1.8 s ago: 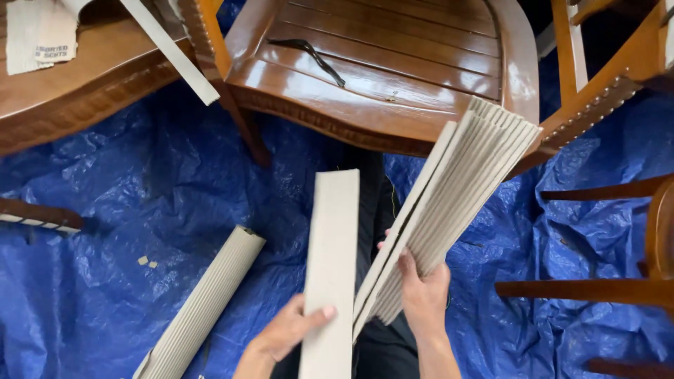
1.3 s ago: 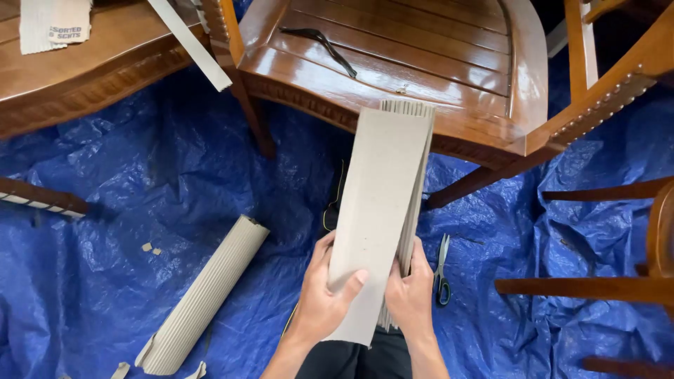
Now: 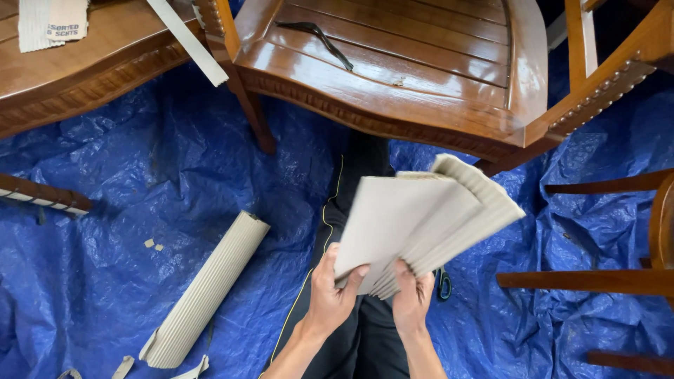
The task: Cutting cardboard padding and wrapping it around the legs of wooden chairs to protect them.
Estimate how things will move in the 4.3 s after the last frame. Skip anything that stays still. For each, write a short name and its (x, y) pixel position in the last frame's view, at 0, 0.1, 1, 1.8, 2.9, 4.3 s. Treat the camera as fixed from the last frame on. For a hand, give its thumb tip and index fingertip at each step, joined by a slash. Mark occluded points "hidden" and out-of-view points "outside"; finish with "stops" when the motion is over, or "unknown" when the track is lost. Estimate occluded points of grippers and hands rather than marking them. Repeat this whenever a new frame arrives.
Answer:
stack of corrugated cardboard strips: (421, 223) (421, 224) (415, 241) (453, 216) (410, 217) (351, 228)
left hand: (366, 265)/(355, 249) (367, 264)/(355, 249) (375, 276)/(358, 245) (312, 260)/(292, 268) (352, 234)/(353, 224) (357, 274)/(334, 243)
right hand: (399, 262)/(396, 254) (404, 263)/(397, 254) (428, 283)/(414, 253) (432, 248)/(426, 236) (405, 257)/(405, 241) (364, 275)/(389, 229)

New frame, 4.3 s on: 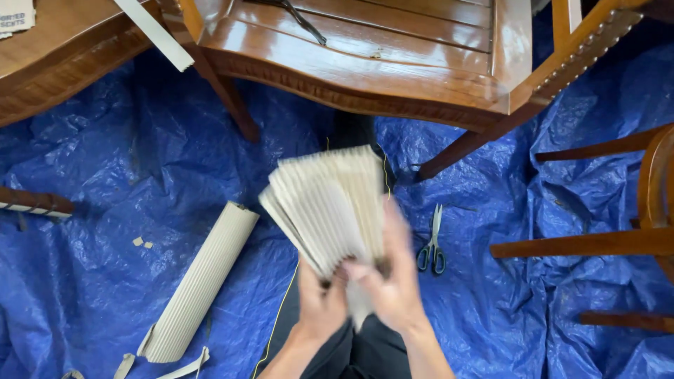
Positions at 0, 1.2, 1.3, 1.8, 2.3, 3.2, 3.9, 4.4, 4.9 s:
stack of corrugated cardboard strips: (332, 216) (404, 213) (458, 224) (465, 280) (468, 231) stops
wooden armchair: (363, 42) (363, 42) (363, 42) (363, 42) (363, 42) (400, 10) outside outside outside
left hand: (343, 263)/(317, 232) (336, 231)/(315, 190) (346, 253)/(328, 214) (260, 240)/(250, 225) (240, 58)/(201, 47) (231, 31)/(204, 15) (231, 32)/(225, 33) outside outside
right hand: (348, 261)/(370, 213) (419, 259)/(422, 253) (460, 258)/(463, 255) (467, 294)/(483, 288) (497, 194)/(515, 178) (547, 103)/(591, 96) (562, 107)/(570, 107) (585, 66)/(594, 63) outside

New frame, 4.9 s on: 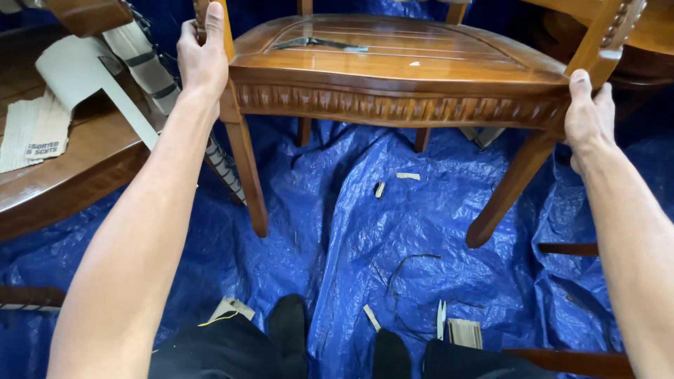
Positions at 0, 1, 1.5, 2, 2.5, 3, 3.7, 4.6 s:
stack of corrugated cardboard strips: (464, 334) (464, 334) (464, 334) (464, 334) (464, 334) (497, 337) (494, 310) (650, 274)
wooden armchair: (395, 63) (423, 43) (420, 41) (426, 42) (423, 43) (291, 131) stops
left hand: (216, 7)/(216, 26) (258, 64)/(247, 67) (258, 71)/(241, 69) (264, 80)/(245, 79) (280, 115)/(247, 97) (289, 152)/(266, 106) (294, 175)/(275, 135) (409, 244)/(410, 223)

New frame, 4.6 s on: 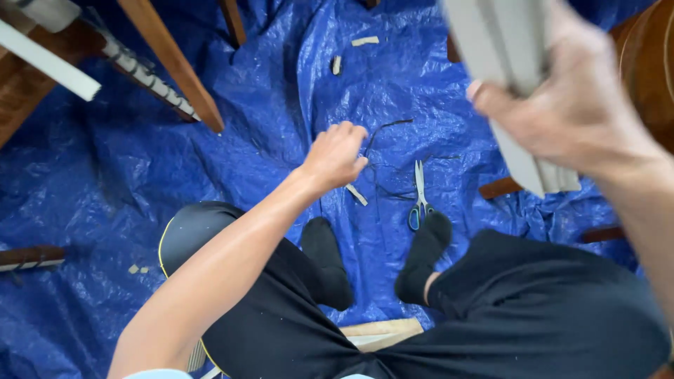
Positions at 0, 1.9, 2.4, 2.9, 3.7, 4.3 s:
stack of corrugated cardboard strips: hidden (403, 95) (404, 90) (379, 118) (371, 159) (362, 149)
right hand: (472, 87)/(490, 41) (397, 116)/(406, 98) (401, 113)/(410, 94) (378, 143)/(389, 124) (382, 159)/(381, 157) (375, 118)/(375, 120)

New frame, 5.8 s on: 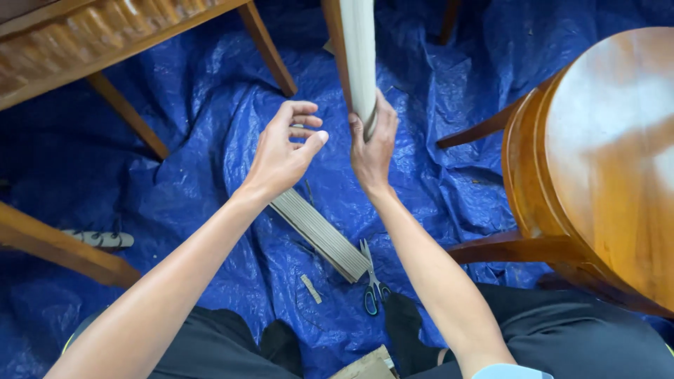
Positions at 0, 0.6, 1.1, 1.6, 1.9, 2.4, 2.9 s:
single folded cardboard strip: (359, 53) (341, 35) (351, 39) (243, 45) (255, 66) (257, 92) (251, 104)
left hand: (324, 135)/(314, 107) (323, 137)/(313, 108) (324, 138)/(313, 110) (302, 91)/(296, 86) (285, 91)/(284, 94) (284, 90)/(283, 91) (278, 90)/(277, 93)
right hand: (353, 114)/(378, 90) (351, 105)/(368, 80) (354, 102)/(370, 88) (282, 156)/(300, 118) (292, 165)/(316, 124) (370, 192)/(387, 150) outside

